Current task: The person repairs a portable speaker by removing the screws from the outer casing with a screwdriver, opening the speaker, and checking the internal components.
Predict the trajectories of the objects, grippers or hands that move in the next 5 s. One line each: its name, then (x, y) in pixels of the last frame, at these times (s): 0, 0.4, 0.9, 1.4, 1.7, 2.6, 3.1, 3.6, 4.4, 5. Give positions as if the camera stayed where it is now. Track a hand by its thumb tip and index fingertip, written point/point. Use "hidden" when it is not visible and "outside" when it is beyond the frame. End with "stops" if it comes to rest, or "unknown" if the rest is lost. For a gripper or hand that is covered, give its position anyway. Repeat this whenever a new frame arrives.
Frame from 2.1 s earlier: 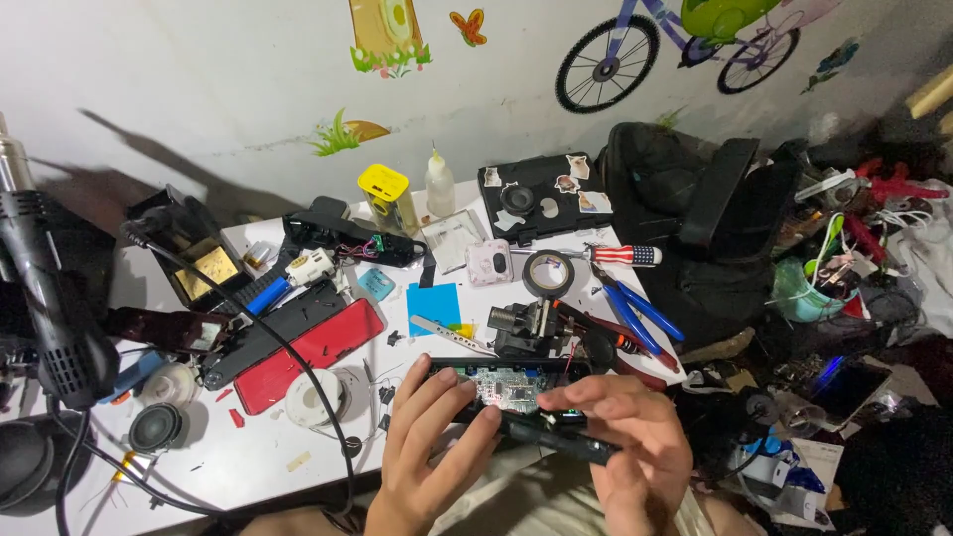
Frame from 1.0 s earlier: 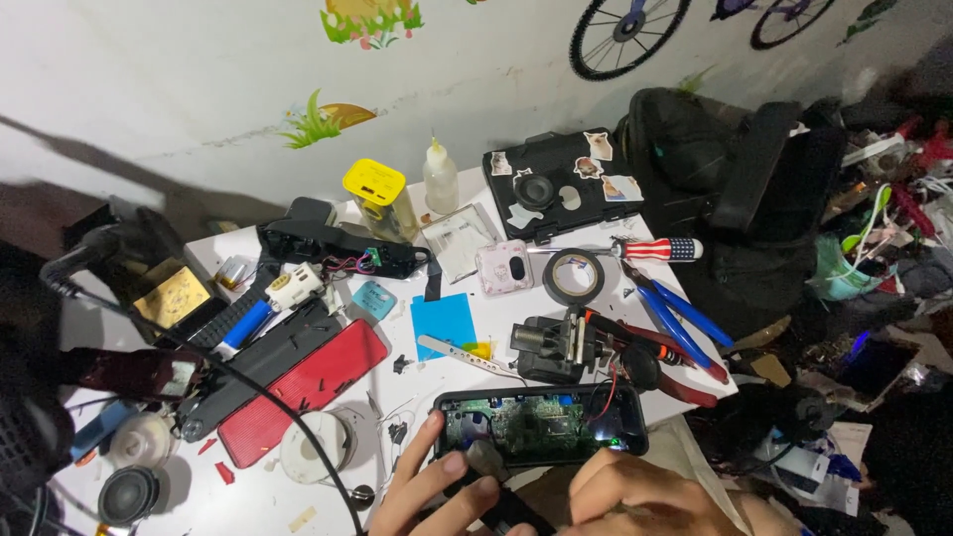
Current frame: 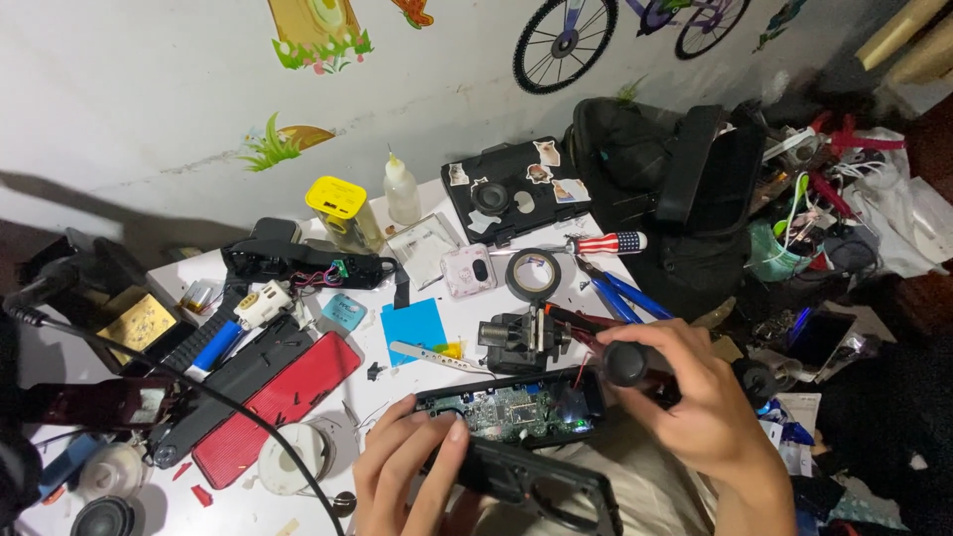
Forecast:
black speaker housing with circuit board: (511, 412) (507, 408) (509, 401) (515, 396) (518, 394) (517, 393) (521, 390) (534, 401) (528, 411) (523, 397)
black speaker front panel: (529, 482) (535, 463) (522, 450) (527, 435) (530, 435) (529, 434) (533, 434) (537, 451) (536, 451) (526, 431)
round black speaker driver: (627, 363) (611, 427) (595, 447) (592, 428) (593, 426) (601, 430) (601, 425) (611, 442) (601, 439) (590, 419)
left hand: (502, 482)/(464, 422) (512, 482)/(489, 420) (511, 479)/(489, 409) (514, 477)/(499, 397) (516, 470)/(502, 394) (519, 479)/(458, 380) (488, 458)/(459, 404) (460, 411)/(464, 420) (477, 423)/(458, 409) (510, 468)/(456, 399)
right hand: (617, 386)/(612, 339) (603, 460)/(607, 393) (604, 445)/(606, 409) (608, 434)/(618, 380) (617, 431)/(615, 386) (644, 407)/(626, 400) (648, 402)/(633, 406) (653, 423)/(637, 410) (630, 430)/(611, 411) (608, 398)/(585, 395)

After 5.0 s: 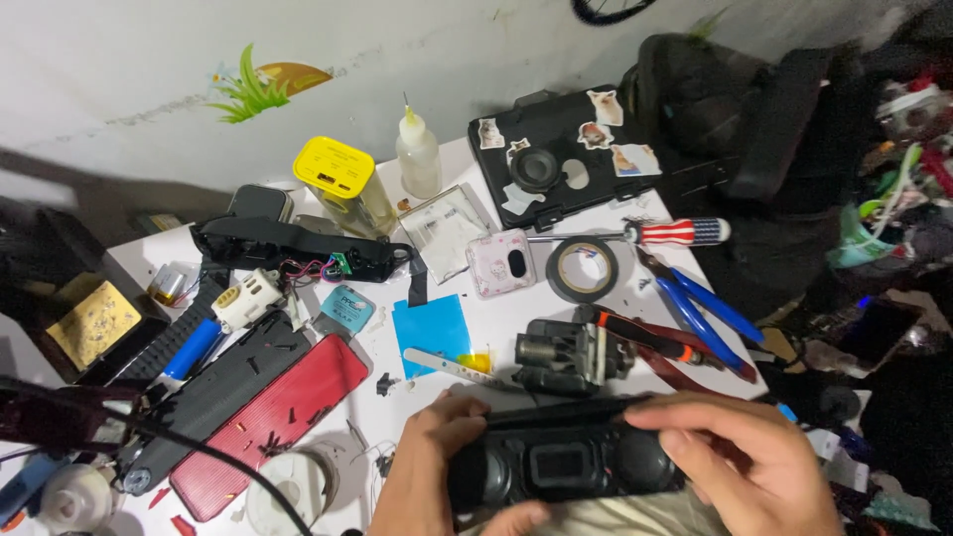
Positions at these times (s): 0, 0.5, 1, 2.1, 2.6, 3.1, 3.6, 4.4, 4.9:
black speaker housing with circuit board: (558, 421) (545, 441) (546, 471) (547, 472) (548, 469) (551, 467) (550, 478) outside outside
black speaker front panel: (561, 465) (552, 474) (553, 509) (554, 509) (553, 500) (556, 497) (556, 506) outside outside
round black speaker driver: (642, 459) (636, 475) (634, 507) (636, 507) (636, 498) (635, 494) (635, 501) outside hidden
left hand: (544, 515)/(478, 421) (528, 521)/(472, 444) outside/(473, 487) outside/(474, 471) outside/(473, 501) outside/(474, 485) outside/(471, 490) outside/(429, 494) outside
right hand: (663, 430)/(632, 420) (658, 441)/(622, 423) (653, 474)/(626, 454) (655, 477)/(651, 471) (652, 467)/(639, 418) (650, 453)/(642, 419) (665, 480)/(630, 422) outside outside

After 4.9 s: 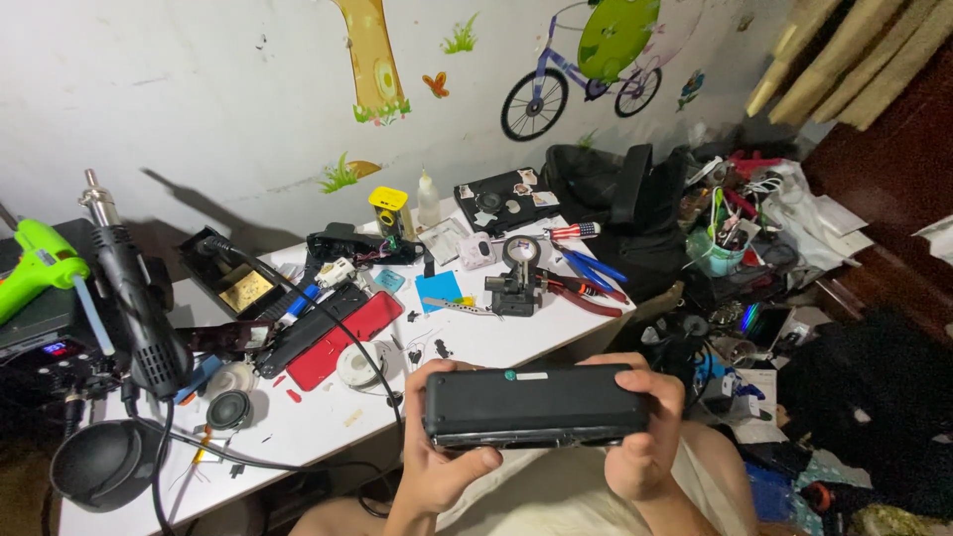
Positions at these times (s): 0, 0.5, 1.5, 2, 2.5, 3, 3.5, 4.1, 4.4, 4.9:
black speaker housing with circuit board: (536, 399) (569, 445) (593, 515) outside outside outside (613, 529) (507, 466) (508, 461) (502, 456)
black speaker front panel: (536, 438) (565, 488) outside outside outside outside outside (524, 458) (524, 453) (521, 449)
left hand: (495, 453)/(453, 370) (512, 516)/(481, 401) outside/(483, 466) outside outside outside outside/(479, 489) (530, 482)/(465, 401) (521, 473)/(464, 398) (513, 481)/(459, 394)
right hand: (643, 433)/(622, 379) (690, 479)/(671, 421) outside/(687, 462) outside/(714, 514) outside/(728, 530) outside/(727, 532) (715, 519)/(662, 464) (555, 512)/(525, 473) (550, 515)/(524, 477) (557, 523)/(525, 471)

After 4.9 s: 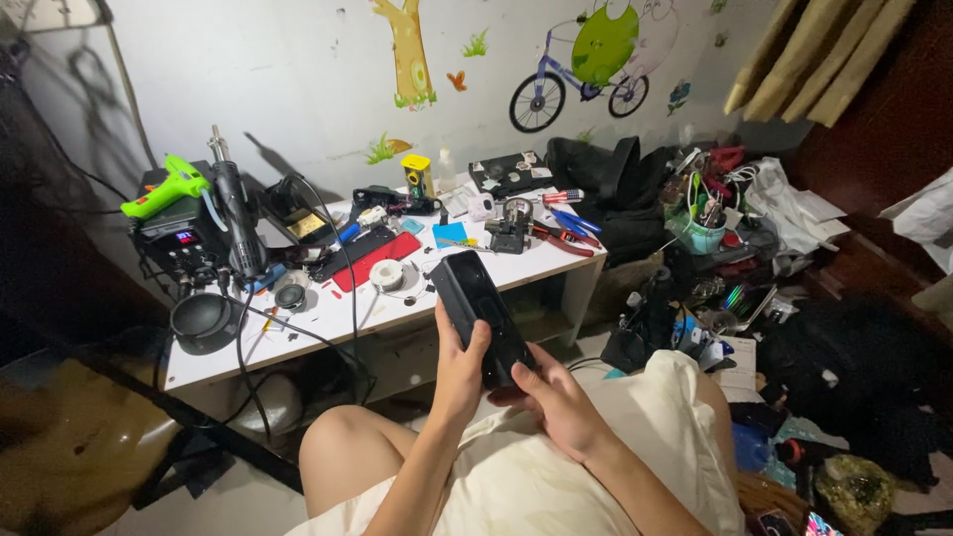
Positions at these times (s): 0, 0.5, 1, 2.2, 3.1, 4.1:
black speaker housing with circuit board: (478, 322) (468, 318) (455, 317) (421, 304) (422, 306) (388, 318)
black speaker front panel: (493, 317) (482, 312) (466, 313) (426, 299) (427, 301) (394, 313)
round black speaker driver: hidden (502, 351) (474, 353) (441, 335) (448, 333) (426, 339)
orange and black screwdriver: (554, 232) (554, 232) (554, 232) (564, 187) (549, 264) (479, 430)
left hand: (480, 320)/(451, 284) (448, 305)/(447, 282) (428, 304)/(450, 286) (405, 305)/(422, 283) (402, 313)/(416, 289) (376, 324)/(378, 309)
right hand: (515, 366)/(499, 347) (496, 365)/(498, 335) (485, 357)/(490, 334) (562, 200)/(567, 192) (540, 260)/(582, 219) (524, 365)/(506, 362)

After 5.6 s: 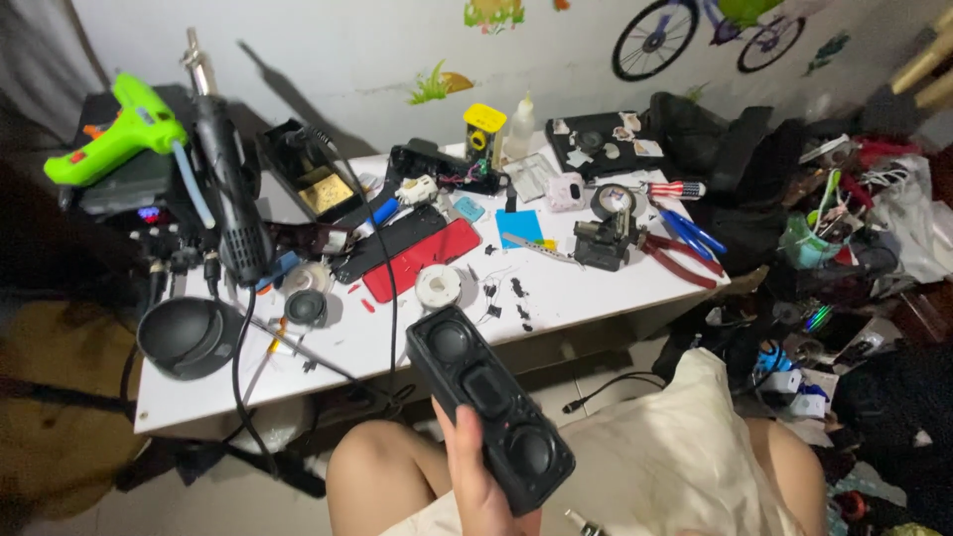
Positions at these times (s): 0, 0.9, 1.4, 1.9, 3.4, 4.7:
black speaker housing with circuit board: (487, 409) (476, 404) (468, 403) (467, 415) (470, 411) (477, 389)
black speaker front panel: (490, 395) (483, 396) (475, 390) (473, 405) (497, 402) (512, 379)
orange and black screwdriver: (590, 527) (640, 497) hidden hidden (602, 393) (578, 373)
left hand: (462, 409)/(447, 368) (462, 420)/(439, 364) (460, 409)/(423, 362) (453, 434)/(423, 371) (482, 443)/(421, 380) (500, 441)/(413, 356)
right hand: (776, 520)/(736, 485) (699, 481)/(634, 484) unknown

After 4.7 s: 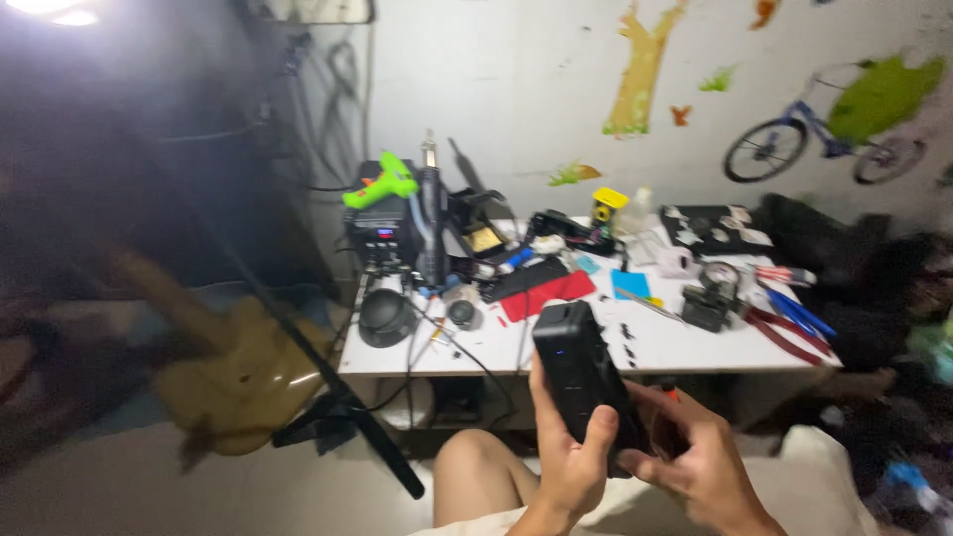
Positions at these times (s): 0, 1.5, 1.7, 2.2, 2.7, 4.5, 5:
black speaker housing with circuit board: (585, 387) (674, 354) (699, 342) (873, 354) (855, 337) (556, 390) (546, 374)
black speaker front panel: (615, 384) hidden hidden hidden (909, 334) (573, 390) (562, 373)
round black speaker driver: hidden hidden hidden hidden hidden (616, 408) (602, 390)
orange and black screwdriver: (672, 399) hidden hidden (942, 386) (936, 377) (660, 366) (640, 361)
cream pillow: (715, 506) (562, 519) (576, 532) outside outside (734, 381) (734, 381)
left hand: (607, 410)/(542, 348) (418, 467)/(414, 455) outside outside outside (519, 421)/(540, 371) unknown
right hand: (623, 452)/(622, 398) (690, 401)/(680, 394) (724, 398)/(700, 390) (906, 442)/(868, 388) (873, 408)/(867, 363) (611, 390)/(612, 365) (585, 402)/(594, 355)

